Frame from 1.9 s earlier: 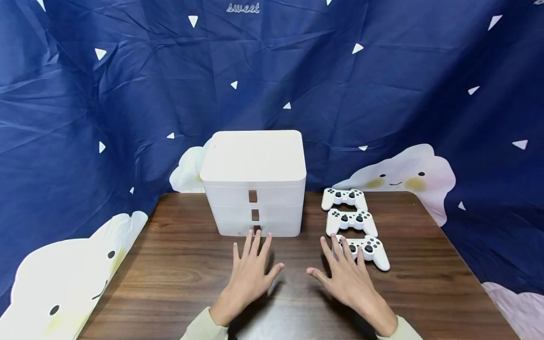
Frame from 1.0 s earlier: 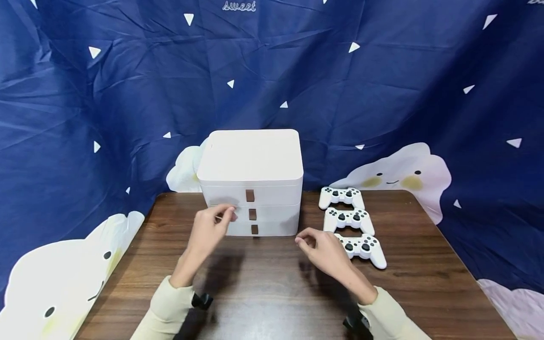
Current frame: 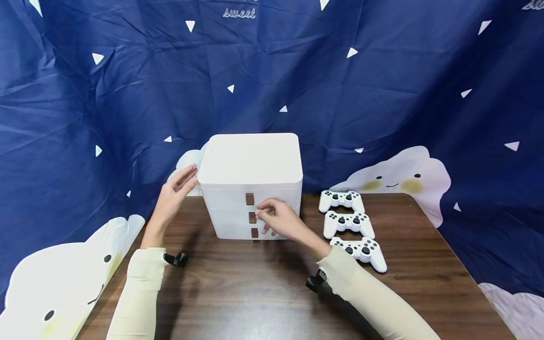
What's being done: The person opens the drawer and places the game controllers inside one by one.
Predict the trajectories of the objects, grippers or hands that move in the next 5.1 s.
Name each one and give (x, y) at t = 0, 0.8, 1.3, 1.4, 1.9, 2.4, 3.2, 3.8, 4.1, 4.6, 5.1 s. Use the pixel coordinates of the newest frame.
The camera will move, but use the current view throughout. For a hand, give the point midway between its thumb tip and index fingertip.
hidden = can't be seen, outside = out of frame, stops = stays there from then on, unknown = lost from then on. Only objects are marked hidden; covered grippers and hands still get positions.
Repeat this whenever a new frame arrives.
white drawer with brown pull tab: (250, 196) (250, 197) (250, 197) (250, 198) (250, 203) (248, 214) (247, 234) (244, 244) stops
left hand: (202, 172) (213, 174) stops
right hand: (262, 210) (251, 206) (252, 207) (252, 207) (252, 213) (251, 226) (249, 247) (246, 260) (247, 261) (262, 270) (307, 251)

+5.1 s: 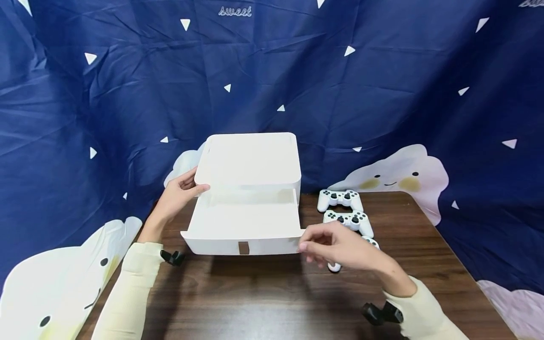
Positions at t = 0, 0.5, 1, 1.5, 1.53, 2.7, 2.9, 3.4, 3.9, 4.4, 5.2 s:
white game controller: (357, 247) (357, 247) (357, 247) (357, 247) (357, 247) (356, 249) (356, 250) (357, 249) (359, 248) (362, 241) (368, 216)
right hand: (307, 251) (348, 233) (368, 231) (379, 235) (379, 235) (370, 249) (371, 250) (371, 248) (374, 248) (378, 241) (387, 217)

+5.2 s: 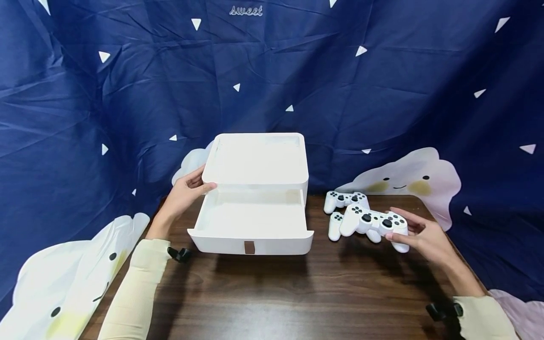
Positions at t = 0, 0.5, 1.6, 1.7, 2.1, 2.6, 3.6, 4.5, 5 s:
white game controller: (377, 220) (379, 199) (357, 165) (353, 164) (331, 157) (302, 154) (247, 176) (242, 197) (244, 204)
right hand: (396, 221) (398, 201) (378, 167) (372, 165) (352, 157) (324, 152) (270, 170) (253, 197) (259, 208)

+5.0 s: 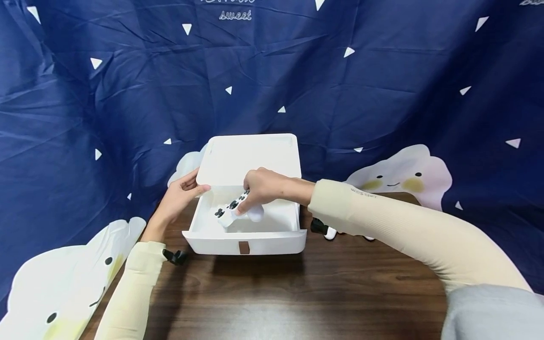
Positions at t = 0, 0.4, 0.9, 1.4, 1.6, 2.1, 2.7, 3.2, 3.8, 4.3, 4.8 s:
white drawer with brown pull tab: (245, 246) (245, 246) (245, 246) (245, 246) (245, 246) (245, 246) (245, 246) (245, 246) (244, 244) (244, 244) (245, 227)
right hand: (253, 208) (255, 210) (261, 209) (264, 205) (270, 202) (276, 226) (256, 271) (250, 260) (244, 259) (243, 258) (244, 238)

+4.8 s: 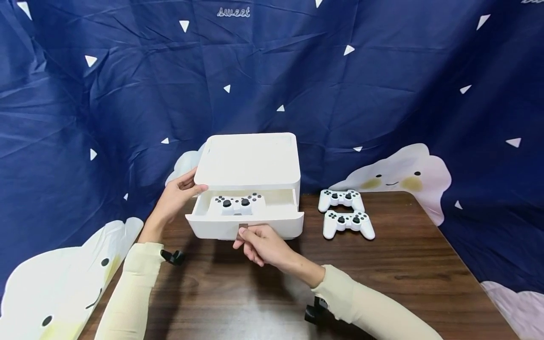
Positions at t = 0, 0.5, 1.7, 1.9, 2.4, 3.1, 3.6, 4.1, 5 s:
white drawer with brown pull tab: (244, 228) (246, 207) (248, 198) stops
white drawer with brown pull tab: hidden (250, 220) (250, 220) (250, 220) (251, 218) (249, 229) (248, 250) (250, 257) (250, 261)
right hand: (243, 239) (245, 216) (261, 225) (260, 226) (254, 225) (251, 240) (253, 262) (254, 273) (266, 276)

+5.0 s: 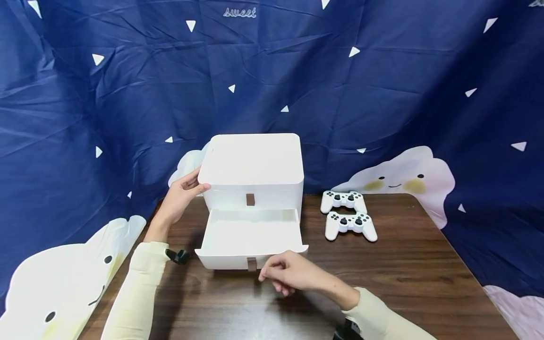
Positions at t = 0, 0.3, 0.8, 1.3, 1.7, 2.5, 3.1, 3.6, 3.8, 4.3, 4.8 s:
white game controller: (351, 222) (351, 222) (351, 222) (351, 222) (351, 222) (350, 224) (351, 224) (354, 217) (358, 211) (363, 193) (350, 184)
right hand: (268, 276) (300, 252) (350, 223) (377, 213) (375, 220) (364, 225) (367, 224) (372, 218) (377, 212) (381, 193) (370, 183)

